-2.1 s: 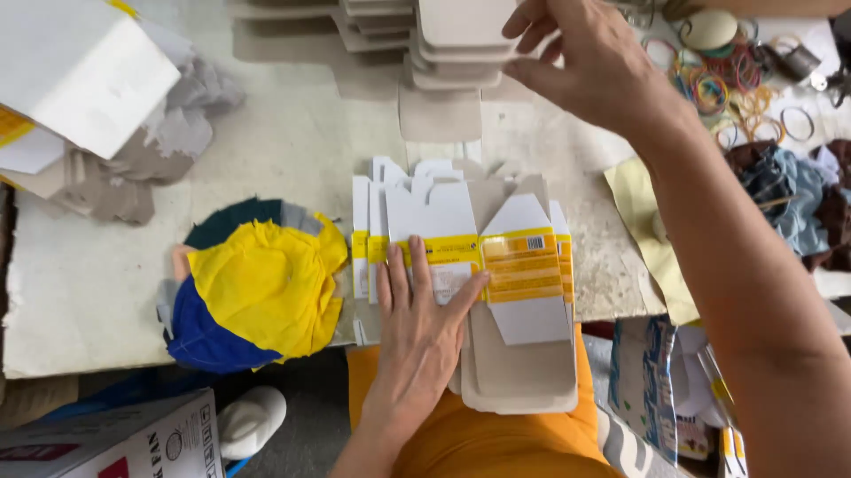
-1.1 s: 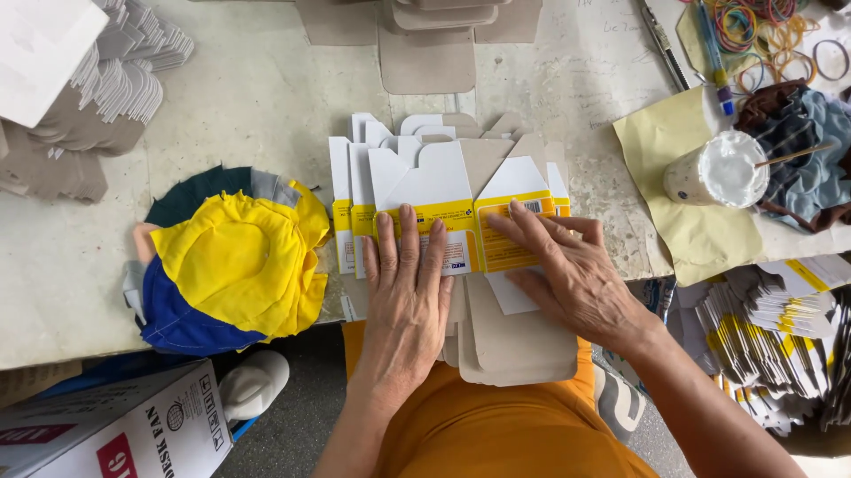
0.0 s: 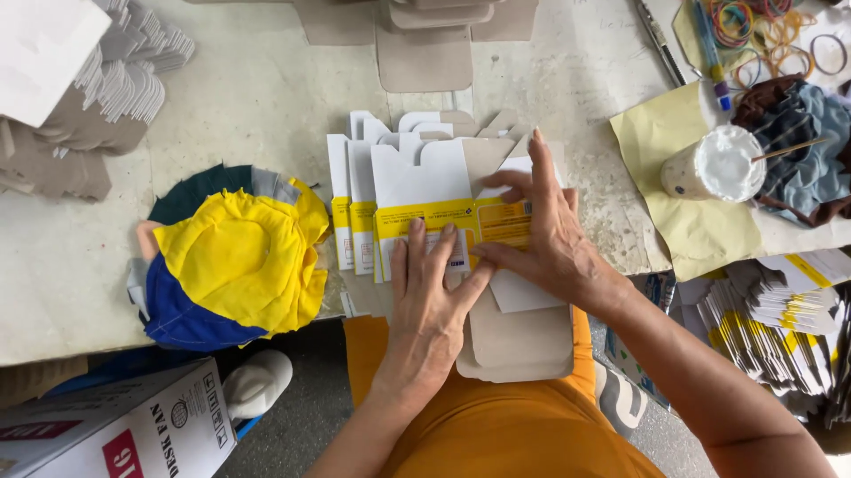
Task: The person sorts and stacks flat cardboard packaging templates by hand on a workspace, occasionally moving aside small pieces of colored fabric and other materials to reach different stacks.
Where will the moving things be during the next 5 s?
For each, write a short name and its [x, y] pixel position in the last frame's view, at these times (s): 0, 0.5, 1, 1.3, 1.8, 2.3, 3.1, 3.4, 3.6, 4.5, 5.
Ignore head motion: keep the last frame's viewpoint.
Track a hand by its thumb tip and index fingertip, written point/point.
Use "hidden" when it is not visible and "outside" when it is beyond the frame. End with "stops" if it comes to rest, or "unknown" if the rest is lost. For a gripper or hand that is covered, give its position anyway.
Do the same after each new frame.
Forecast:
yellow, blue and green fabric pad: [235, 260] [235, 260] [236, 203] [473, 234] [267, 174] stops
white and yellow carton template: hidden hidden outside outside outside outside [448, 237] [472, 241] [478, 241] [498, 245] [494, 253]
left hand: [459, 289]/[489, 261] [466, 292]/[489, 262] [450, 293]/[476, 265] [450, 293]/[466, 279] [436, 290]/[477, 264] [436, 291]/[475, 268] [417, 308]/[417, 281] [408, 277]/[404, 229] [427, 263]/[427, 217] [452, 278]/[449, 231] [447, 279]/[446, 235]
right hand: [484, 246]/[532, 142] [393, 168]/[358, 87] [273, 209]/[148, 125] [493, 248]/[459, 169] [306, 141]/outside outside [475, 266]/[484, 191] [474, 259]/[504, 179] [510, 229]/[561, 158] [603, 223]/[611, 167] [699, 210]/[697, 166]

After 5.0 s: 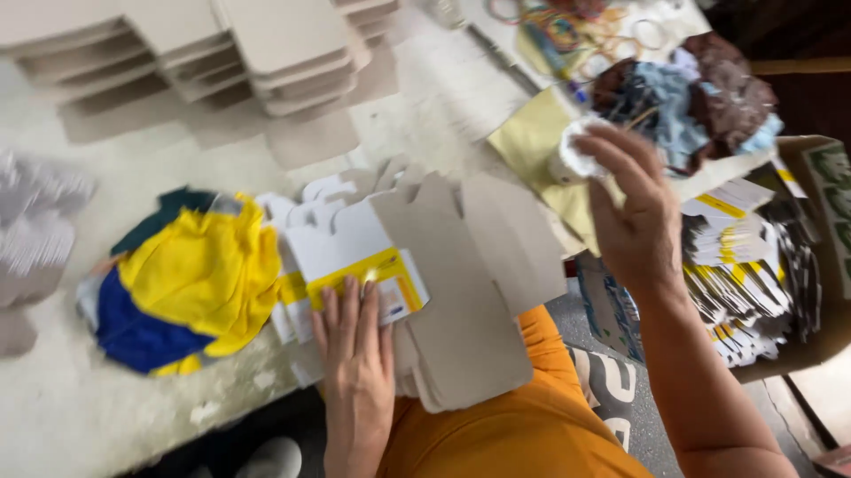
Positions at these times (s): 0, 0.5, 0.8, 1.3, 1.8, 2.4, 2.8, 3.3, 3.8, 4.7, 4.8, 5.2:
yellow, blue and green fabric pad: [186, 281] [186, 281] [186, 281] [186, 281] [186, 281] [186, 281] [186, 281] [186, 281] [186, 281] [176, 276] [173, 278] [301, 290]
white and yellow carton template: [423, 285] [427, 280] [423, 281] [421, 280] [418, 282] [399, 285] [401, 290] [400, 288] [401, 285] [395, 294] [395, 294] [408, 301]
left hand: [385, 325]/[369, 285] [396, 322]/[371, 282] [396, 323]/[371, 283] [395, 322]/[370, 284] [388, 322]/[369, 287] [382, 324]/[380, 285] [387, 328]/[399, 295] [377, 324]/[362, 281] [374, 290]/[341, 243] [247, 264]/[230, 228] [235, 267]/[219, 231] [369, 298]/[367, 257]
right hand: [579, 194]/[559, 158] [430, 249]/[408, 243] [444, 263]/[415, 264] [447, 262]/[406, 258] [551, 239]/[584, 157] [425, 269]/[393, 221] [320, 101]/[291, 29] [452, 348]/[414, 267] [440, 343]/[410, 264] [410, 288]/[396, 225] [408, 288]/[393, 226] [415, 278]/[398, 220]

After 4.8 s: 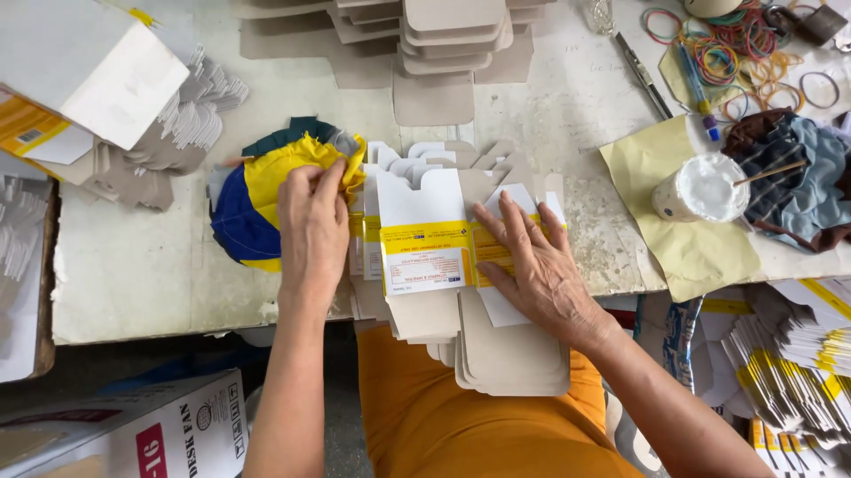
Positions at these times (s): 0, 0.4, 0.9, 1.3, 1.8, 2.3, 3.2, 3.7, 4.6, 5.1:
yellow, blue and green fabric pad: [282, 194] [380, 239] [283, 298] [270, 255] stops
white and yellow carton template: hidden outside outside outside outside [391, 7] [474, 250] [492, 253] [514, 267] [494, 261]
left hand: [341, 197]/[339, 160] [448, 260]/[458, 222] [310, 292]/[316, 273] [464, 264]/[465, 210] [483, 266]/[480, 228] [486, 272]/[481, 229] [413, 281]/[389, 226] [477, 282]/[455, 231] [481, 295]/[462, 242] [479, 295]/[455, 242]
right hand: [484, 264]/[494, 200] [494, 257]/[501, 196] [485, 256]/[522, 186] [478, 245]/[489, 186] unknown

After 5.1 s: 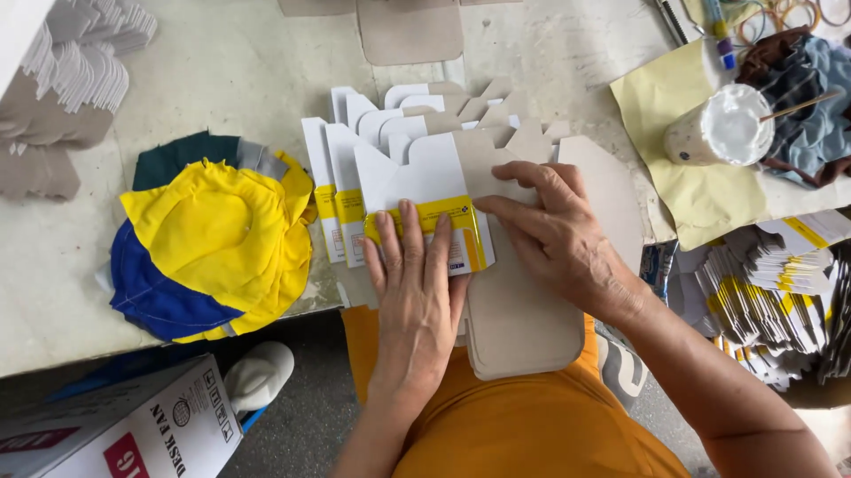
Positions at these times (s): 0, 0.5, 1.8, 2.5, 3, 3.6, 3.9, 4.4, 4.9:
white and yellow carton template: [489, 242] [487, 241] [478, 248] [475, 247] [478, 239] [468, 235] [469, 229] [463, 233] [468, 247]
left hand: [469, 274]/[440, 217] [472, 276]/[442, 220] [470, 280]/[444, 238] [467, 282]/[451, 241] [467, 348]/[480, 320] [451, 332]/[462, 320] [462, 350]/[474, 339] unknown
right hand: [511, 222]/[481, 203] [526, 235]/[482, 214] [497, 243]/[513, 175] [497, 236]/[507, 183] [510, 229]/[514, 173] [501, 223]/[506, 163] [499, 221]/[510, 159] [497, 223]/[509, 161] [502, 233]/[518, 170]

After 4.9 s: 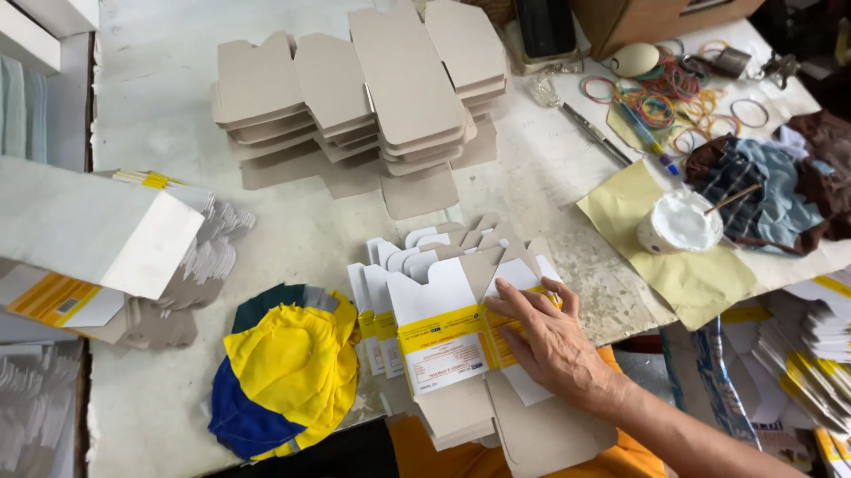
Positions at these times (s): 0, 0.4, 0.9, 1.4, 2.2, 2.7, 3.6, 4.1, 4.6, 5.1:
white and yellow carton template: [366, 77] [366, 77] [366, 97] [344, 203] [463, 341] [482, 338] [522, 340] [488, 338] stops
left hand: outside/[551, 470] [494, 348]/[480, 315] [499, 370]/[483, 333] [493, 366]/[476, 333] [424, 375]/[431, 359] [478, 371]/[447, 323] [486, 377]/[465, 333] [486, 373]/[460, 327] [490, 375]/[462, 329] [492, 377]/[464, 331]
right hand: [508, 332]/[503, 282] [498, 323]/[495, 269] [426, 151]/[398, 56] [454, 183]/[456, 169] [490, 351]/[492, 286] [496, 353]/[513, 275] [733, 234]/[686, 218] [518, 328]/[501, 316] [516, 313]/[499, 304] [525, 329]/[503, 322]

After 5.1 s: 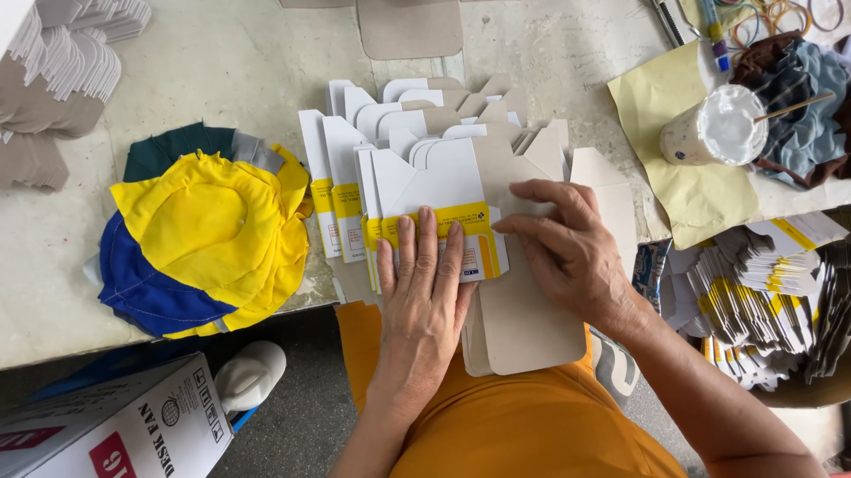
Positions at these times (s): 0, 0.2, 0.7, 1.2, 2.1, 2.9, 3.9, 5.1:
yellow, blue and green fabric pad: [205, 232] [205, 232] [205, 232] [205, 232] [374, 221] [182, 246] stops
white and yellow carton template: [495, 247] [495, 247] [496, 246] [479, 253] [476, 250] [474, 243] [465, 245] hidden
white and yellow carton template: outside outside outside outside outside outside hidden [482, 237]
left hand: [475, 286]/[454, 231] [473, 286]/[453, 232] [472, 283]/[447, 230] [465, 285]/[440, 232] [438, 242]/[454, 188] [381, 288]/[394, 232] [489, 267]/[482, 220] [415, 274]/[401, 204]
right hand: [527, 237]/[505, 226] [538, 266]/[510, 260] [667, 238]/[735, 159] [503, 245]/[546, 174] [490, 240]/[526, 166] [499, 222]/[534, 152] unknown

